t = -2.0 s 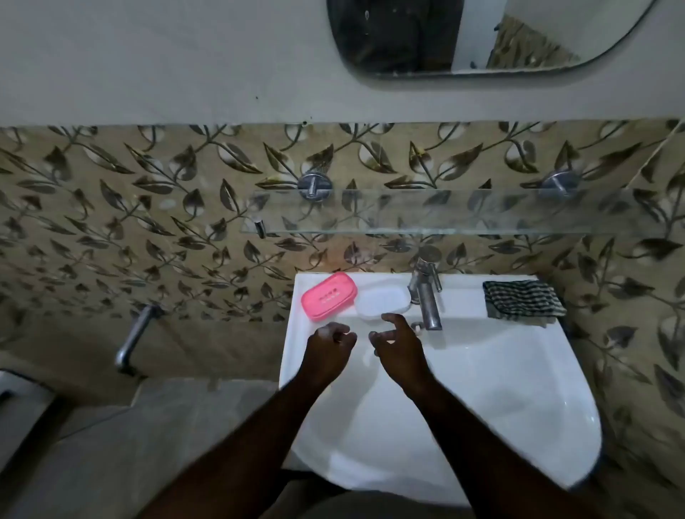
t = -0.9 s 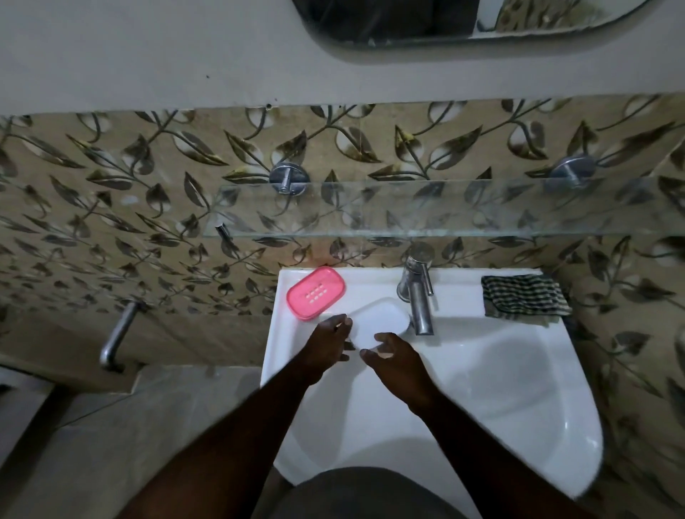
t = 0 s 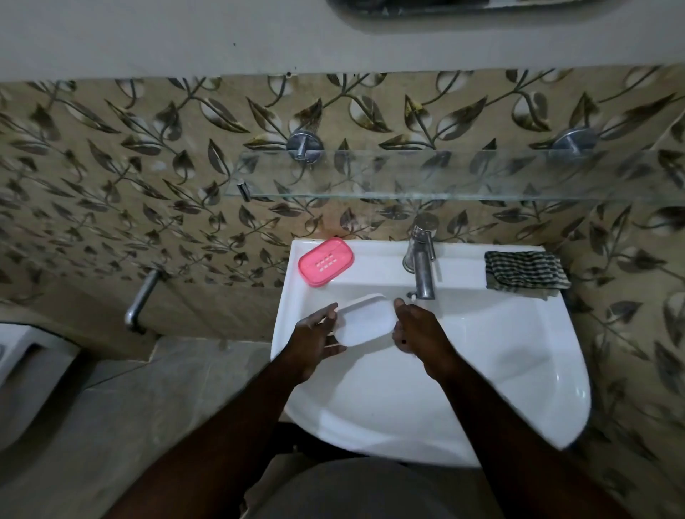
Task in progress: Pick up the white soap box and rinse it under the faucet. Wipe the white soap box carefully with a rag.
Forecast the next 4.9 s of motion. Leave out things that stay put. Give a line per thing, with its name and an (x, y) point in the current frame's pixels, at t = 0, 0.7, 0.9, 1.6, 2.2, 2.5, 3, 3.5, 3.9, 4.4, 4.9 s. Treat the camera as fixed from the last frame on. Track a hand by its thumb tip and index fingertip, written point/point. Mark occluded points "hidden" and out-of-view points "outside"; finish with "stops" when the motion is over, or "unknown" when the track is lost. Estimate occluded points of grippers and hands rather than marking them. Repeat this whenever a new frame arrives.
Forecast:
white soap box: (364, 320) (372, 301) (376, 292) (387, 258) (402, 279) (431, 269) (436, 278) (400, 297) (380, 257) (395, 256) (401, 257)
left hand: (336, 313)/(339, 305) (341, 321)/(345, 282) (344, 312)/(349, 270) (386, 286)/(368, 232) (371, 294)/(360, 238) (360, 291)/(351, 251) (366, 302)/(364, 265) (396, 324)/(406, 252) (379, 241)/(405, 250) (384, 236)/(403, 239) (383, 242)/(402, 243)
right hand: (395, 299)/(401, 321) (399, 295)/(404, 295) (405, 287)/(407, 284) (413, 251)/(418, 248) (423, 280)/(432, 273) (445, 287)/(452, 286) (464, 295)/(464, 300) (426, 296)/(421, 298) (450, 299)/(456, 301) (511, 266)/(510, 276) (494, 270)/(494, 287)

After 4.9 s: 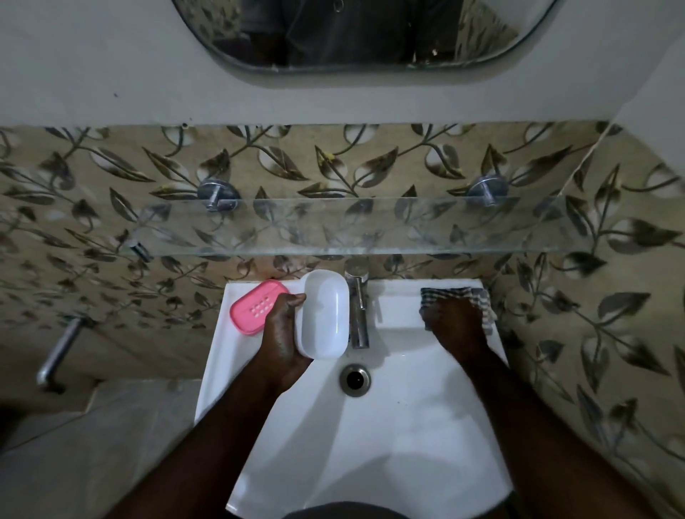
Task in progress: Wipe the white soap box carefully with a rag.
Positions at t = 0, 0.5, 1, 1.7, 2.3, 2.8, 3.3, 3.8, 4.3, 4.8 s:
white soap box: (322, 315) (321, 320) (316, 340) (288, 366) (282, 333) (262, 311) (210, 270) (204, 271) (209, 260) (192, 254)
checkered rag: (456, 302) (451, 300) (377, 351) (313, 366) (295, 408) (284, 347) (226, 333) (218, 363) (235, 323) (204, 321)
left hand: (303, 299)/(328, 294) (303, 304)/(327, 300) (296, 325)/(310, 319) (281, 321)/(325, 328) (265, 320)/(298, 335) (253, 293)/(299, 301) (194, 265)/(249, 265) (169, 241)/(223, 247) (191, 253)/(249, 249) (165, 245)/(223, 229)
right hand: (429, 311)/(432, 327) (454, 314)/(449, 302) (395, 310)/(358, 319) (295, 342)/(292, 336) (276, 373)/(267, 388) (263, 303)/(247, 318) (193, 284)/(182, 294) (178, 321)/(176, 340) (198, 271)/(191, 290) (165, 282)/(165, 285)

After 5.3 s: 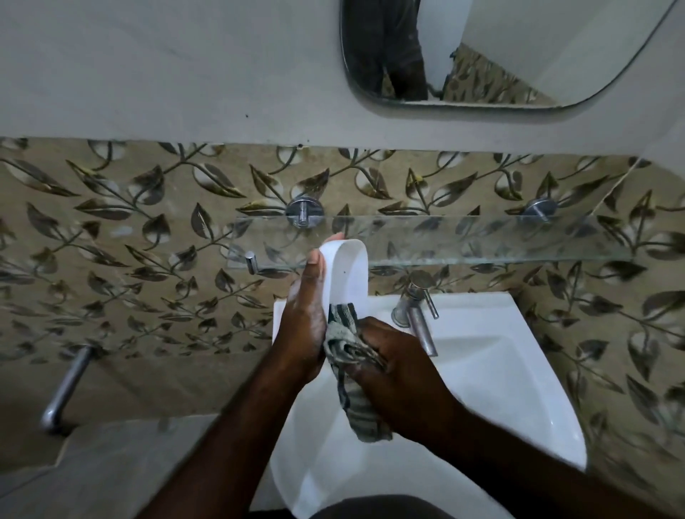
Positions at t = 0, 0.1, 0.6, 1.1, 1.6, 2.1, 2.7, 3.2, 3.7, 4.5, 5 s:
white soap box: (345, 285) (345, 292) (357, 296) (366, 275) (343, 280) (353, 289) (372, 275) (375, 257) (367, 268) (372, 282) (366, 276)
checkered rag: (353, 364) (347, 353) (371, 296) (403, 365) (435, 293) (412, 319) (377, 363) (370, 352) (375, 339) (399, 305) (372, 341)
left hand: (318, 254)/(346, 248) (317, 253)/(344, 251) (349, 256)/(371, 254) (350, 247)/(374, 237) (314, 238)/(345, 222) (328, 246)/(359, 239) (349, 240)/(380, 241) (349, 217)/(378, 206) (344, 223)/(370, 215) (361, 235)/(378, 248) (351, 225)/(372, 239)
right hand: (343, 352)/(343, 360) (363, 358)/(344, 347) (374, 306)/(365, 275) (374, 332)/(370, 335) (417, 283)/(425, 276) (403, 299)/(406, 296) (359, 322)/(370, 338) (372, 328)/(361, 329) (370, 327)/(359, 328) (394, 320)/(383, 294) (365, 354)/(345, 315)

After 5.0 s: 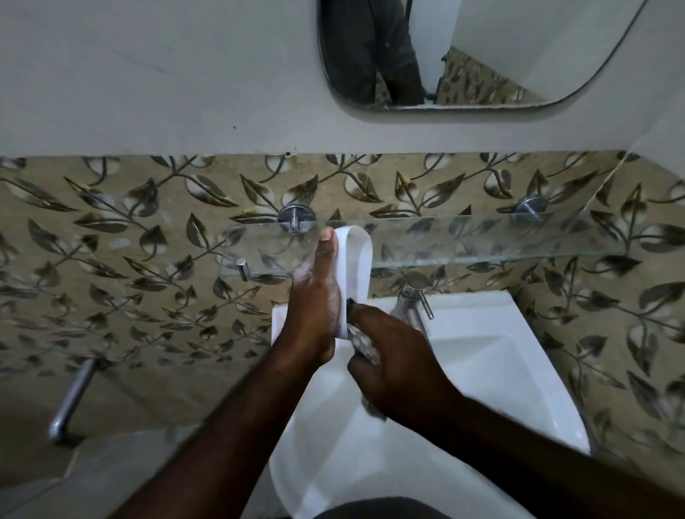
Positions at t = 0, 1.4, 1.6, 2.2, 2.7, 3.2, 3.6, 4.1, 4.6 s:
white soap box: (352, 278) (364, 276) (358, 270) (370, 284) (398, 303) (444, 352) (424, 353) (392, 357) (382, 340)
checkered rag: (362, 342) (383, 343) (386, 349) (377, 355) (412, 357) (452, 379) (429, 381) (420, 412) (425, 407)
left hand: (335, 228)/(358, 242) (373, 240)/(388, 255) (382, 284)/(371, 257) (370, 275)/(391, 256) (408, 295)/(414, 266) (458, 340)/(450, 307) (437, 334)/(425, 318) (407, 341)/(399, 326) (370, 313)/(391, 321)
right hand: (354, 355)/(334, 318) (354, 317)/(361, 310) (355, 315)/(352, 303) (363, 355)/(348, 332) (400, 364)/(381, 325) (455, 386)/(434, 354) (432, 396)/(415, 370) (403, 420)/(396, 397) (394, 397)/(404, 390)

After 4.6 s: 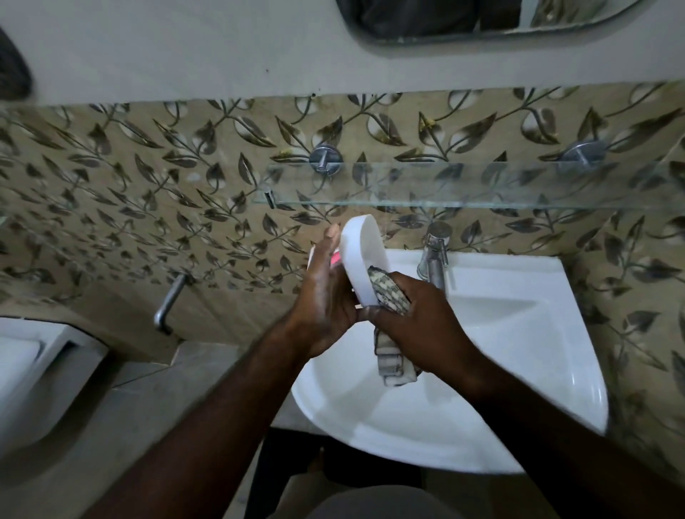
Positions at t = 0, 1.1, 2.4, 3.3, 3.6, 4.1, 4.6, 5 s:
white soap box: (363, 259) (371, 267) (372, 270) (378, 269) (391, 299) (399, 334) (388, 315) (379, 334)
checkered rag: (392, 321) (379, 341) (372, 305) (392, 310) (399, 279) (415, 317) (386, 338) (395, 356)
left hand: (346, 229)/(382, 250) (354, 228)/(378, 237) (356, 239)/(378, 252) (351, 238)/(391, 247) (373, 254)/(403, 262) (386, 279)/(421, 292) (363, 269)/(410, 293) (361, 288)/(389, 299)
right hand: (367, 309)/(375, 304) (365, 335)/(366, 323) (398, 328)/(370, 314) (388, 311)/(378, 305) (405, 292)/(400, 279) (401, 288)/(403, 293) (406, 341)/(391, 338) (391, 353)/(387, 343)

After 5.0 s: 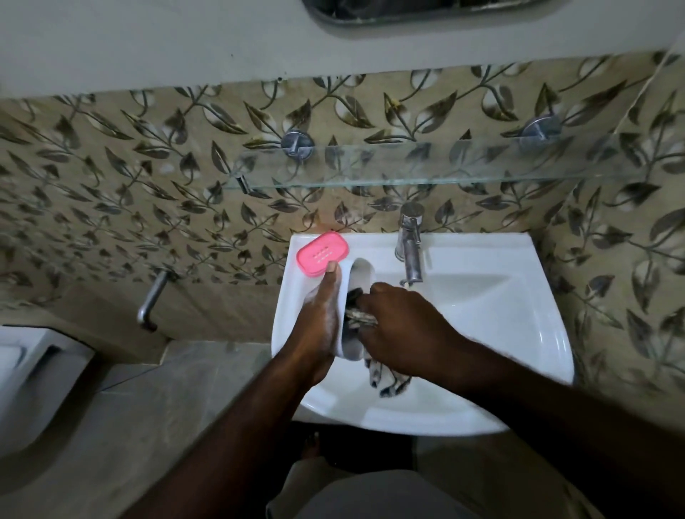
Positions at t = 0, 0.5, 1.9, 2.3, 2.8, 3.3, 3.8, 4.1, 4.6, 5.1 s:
white soap box: (352, 307) (357, 294) (347, 297) (328, 290) (345, 286) (343, 261) (351, 248) (352, 260) (348, 265) (323, 244)
checkered rag: (367, 326) (375, 316) (357, 289) (368, 302) (349, 278) (356, 327) (394, 266) (394, 263) (393, 258) (368, 234)
left hand: (332, 263)/(361, 274) (346, 248)/(369, 258) (343, 250)/(361, 265) (312, 252)/(346, 259) (334, 235)/(369, 249) (327, 229)/(338, 227) (355, 227)/(355, 202) (378, 236)/(362, 229) (366, 259)/(380, 245) (340, 253)/(333, 227)
right hand: (363, 323)/(360, 315) (365, 289)/(368, 284) (377, 300)/(366, 271) (361, 293)/(359, 285) (368, 280)/(361, 273) (341, 290)/(352, 306) (391, 239)/(373, 236) (374, 249)/(375, 234) (375, 250)/(374, 232) (355, 232)/(352, 210)

